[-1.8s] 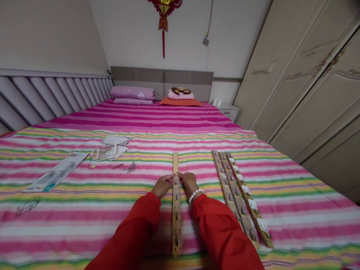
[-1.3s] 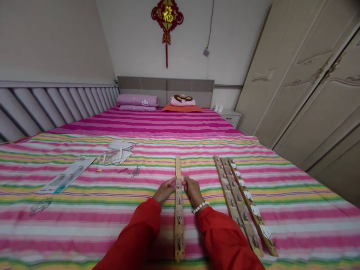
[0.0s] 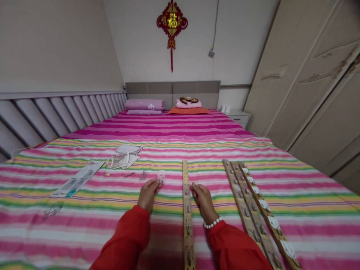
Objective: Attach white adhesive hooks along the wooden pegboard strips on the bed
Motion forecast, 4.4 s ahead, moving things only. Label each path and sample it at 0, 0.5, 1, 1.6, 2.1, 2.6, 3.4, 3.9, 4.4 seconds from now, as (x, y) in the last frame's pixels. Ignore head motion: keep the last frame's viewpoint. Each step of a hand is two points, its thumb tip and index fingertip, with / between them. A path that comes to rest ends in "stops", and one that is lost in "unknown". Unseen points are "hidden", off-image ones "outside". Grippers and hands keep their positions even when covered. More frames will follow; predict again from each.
wooden pegboard strip: (187, 211) (187, 211) (187, 211) (187, 211) (187, 211) (187, 211) (187, 211) (187, 213) (187, 226)
clear adhesive hook: (161, 178) (187, 186) (187, 177) (186, 179) (186, 180) (186, 180) (185, 180) (187, 201) (187, 201)
left hand: (160, 180)/(158, 181) (188, 184)/(185, 184) (186, 178)/(184, 179) (185, 179)/(183, 179) (185, 180)/(182, 179) (184, 180)/(181, 182) (185, 175)/(181, 180) (181, 174)/(183, 183) (184, 191)/(185, 205)
right hand: (193, 183)/(195, 193) (192, 185)/(191, 185) (189, 177)/(191, 181) (188, 178)/(191, 182) (188, 179)/(191, 182) (188, 179)/(192, 182) (187, 175)/(190, 179) unknown

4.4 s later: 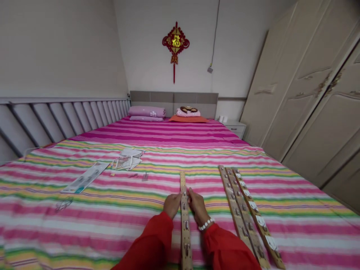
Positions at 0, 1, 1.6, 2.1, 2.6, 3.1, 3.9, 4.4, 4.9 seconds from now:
clear adhesive hook: (146, 177) (145, 178) (149, 176) (175, 190) (187, 195) (184, 183) (183, 187) stops
left hand: (183, 191)/(184, 204) (147, 180)/(143, 180) (150, 177)/(147, 180) (175, 183)/(174, 183) (188, 191)/(186, 189) (184, 182)/(181, 182) (182, 183)/(181, 184) (182, 184)/(180, 184) (183, 189)/(182, 183)
right hand: (189, 188)/(189, 202) (192, 192)/(188, 200) (192, 192)/(188, 200) (194, 192)/(191, 198) (191, 193)/(191, 198) (186, 182)/(187, 185) (185, 183)/(186, 187) (185, 183)/(187, 187) (185, 188)/(185, 183)

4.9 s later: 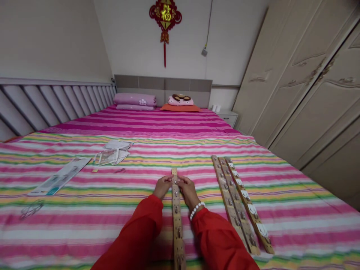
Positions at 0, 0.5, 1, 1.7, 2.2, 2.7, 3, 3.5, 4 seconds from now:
clear adhesive hook: (122, 170) (122, 170) (122, 170) (122, 170) (122, 170) (129, 168) (133, 166) (176, 174) (180, 177)
right hand: (177, 182)/(177, 176) (177, 181)/(174, 176) (175, 182)/(174, 176) (178, 183)/(175, 176) (181, 183)/(179, 176) (182, 182)/(180, 177) (182, 181)/(180, 176) (184, 175)/(182, 176) (186, 175)/(184, 175)

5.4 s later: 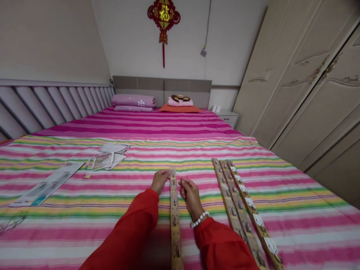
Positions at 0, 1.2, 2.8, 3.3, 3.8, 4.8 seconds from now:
left hand: (173, 171)/(171, 173) (171, 175)/(170, 172) (173, 178)/(174, 172) (167, 180)/(166, 175) (162, 200)/(165, 192) (159, 216)/(161, 206)
right hand: (182, 180)/(181, 181) (175, 178)/(175, 172) (173, 176)/(173, 172) unknown

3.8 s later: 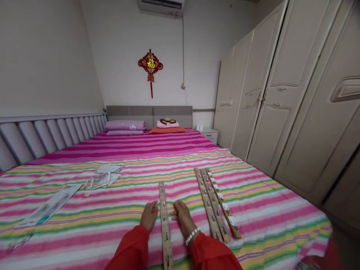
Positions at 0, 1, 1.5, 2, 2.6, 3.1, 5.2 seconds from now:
wooden pegboard strip: (165, 224) hidden hidden hidden (199, 207) stops
left hand: (156, 207)/(158, 201) (153, 218)/(154, 212) (153, 218)/(154, 211) (153, 218)/(154, 211) (152, 218)/(154, 211) (152, 218)/(154, 211) outside/(147, 248)

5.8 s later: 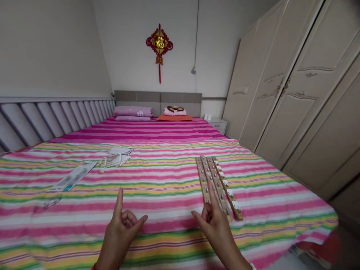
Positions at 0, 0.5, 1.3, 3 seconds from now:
left hand: (146, 212)/(118, 191) (157, 228)/(143, 205) (171, 235)/(171, 223) unknown
right hand: (194, 209)/(204, 184) (217, 234)/(215, 249) (205, 222)/(202, 226) unknown

